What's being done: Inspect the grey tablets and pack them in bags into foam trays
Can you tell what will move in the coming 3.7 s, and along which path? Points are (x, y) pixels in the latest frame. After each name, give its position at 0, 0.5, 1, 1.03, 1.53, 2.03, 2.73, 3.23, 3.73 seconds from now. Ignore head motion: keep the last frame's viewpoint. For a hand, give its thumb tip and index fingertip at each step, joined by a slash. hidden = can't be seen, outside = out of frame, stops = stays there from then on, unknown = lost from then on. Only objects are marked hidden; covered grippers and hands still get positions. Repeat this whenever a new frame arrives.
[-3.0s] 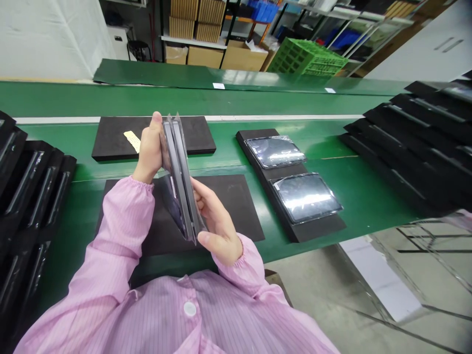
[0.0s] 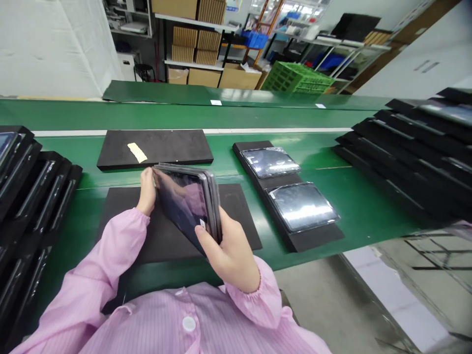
pair of grey tablets in clear bags: (189, 205) (174, 187) (171, 192) (171, 192) (173, 197) (172, 212) (176, 218) (172, 228) (151, 199)
left hand: (154, 161)/(162, 165) (137, 110)/(148, 139) unknown

